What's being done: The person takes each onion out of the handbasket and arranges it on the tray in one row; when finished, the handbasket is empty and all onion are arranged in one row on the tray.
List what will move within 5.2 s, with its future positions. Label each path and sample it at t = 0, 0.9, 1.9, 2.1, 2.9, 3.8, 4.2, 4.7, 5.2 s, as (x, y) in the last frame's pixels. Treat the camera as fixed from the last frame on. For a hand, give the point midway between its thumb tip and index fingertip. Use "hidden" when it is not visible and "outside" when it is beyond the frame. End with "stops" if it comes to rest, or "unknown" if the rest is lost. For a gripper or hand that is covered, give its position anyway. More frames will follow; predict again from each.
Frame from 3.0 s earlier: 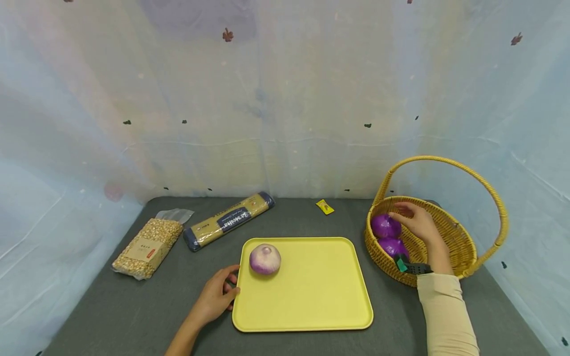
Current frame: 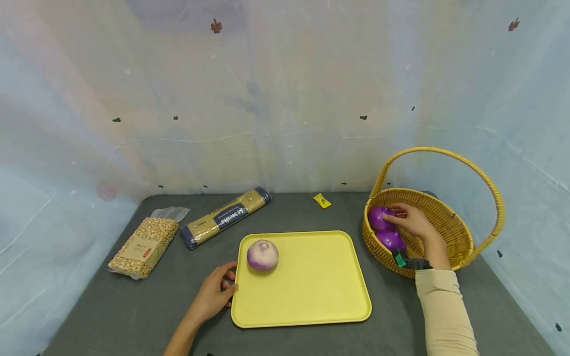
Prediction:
purple onion: (382, 220) (383, 219) (383, 219) (383, 218) (386, 209) (384, 202) (378, 199) (366, 198) (349, 200)
right hand: (385, 213) (382, 218) (382, 218) (383, 217) (388, 207) (384, 200) (377, 198) (365, 197) (348, 200)

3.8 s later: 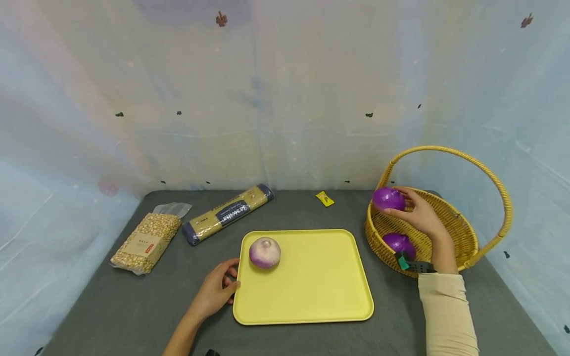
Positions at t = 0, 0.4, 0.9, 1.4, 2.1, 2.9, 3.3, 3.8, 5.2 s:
purple onion: (388, 201) (382, 199) (370, 197) (354, 198) (333, 205) (315, 217) (309, 226) (304, 235) (299, 246)
right hand: (388, 199) (382, 197) (369, 196) (352, 199) (332, 205) (313, 218) (306, 226) (302, 235) (297, 247)

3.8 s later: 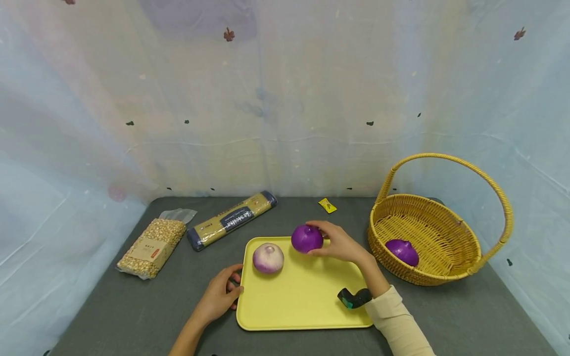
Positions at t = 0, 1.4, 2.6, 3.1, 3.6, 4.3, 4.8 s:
purple onion: (307, 239) (302, 251) stops
right hand: (305, 240) (300, 252) (303, 248) (309, 238) (314, 230) (326, 219) (334, 214)

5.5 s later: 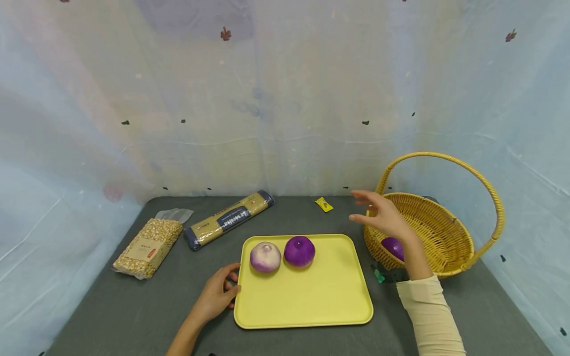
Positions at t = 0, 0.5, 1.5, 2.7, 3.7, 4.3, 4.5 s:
right hand: (349, 206) (359, 202) (374, 198) (389, 197) (396, 199) (395, 202) (394, 204)

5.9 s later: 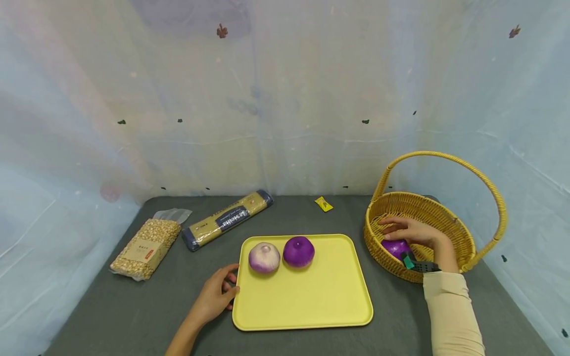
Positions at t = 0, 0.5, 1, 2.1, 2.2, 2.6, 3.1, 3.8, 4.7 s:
purple onion: (397, 248) (397, 248) (398, 249) (403, 246) (403, 246) (400, 245) (398, 238) (394, 222) (379, 218)
right hand: (382, 232) (381, 240) (382, 244) (385, 232) (385, 231) (386, 243) (386, 237) (382, 220) (367, 217)

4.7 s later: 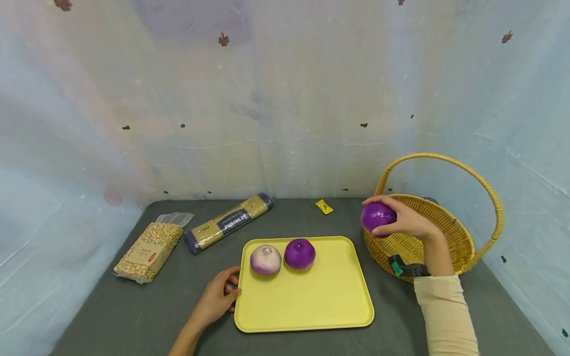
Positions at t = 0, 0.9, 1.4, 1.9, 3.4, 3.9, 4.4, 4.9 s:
purple onion: (379, 220) (355, 229) (344, 236) (340, 241) (336, 251) (335, 253) (335, 253) hidden
right hand: (367, 218) (344, 230) (333, 238) (329, 242) (325, 252) stops

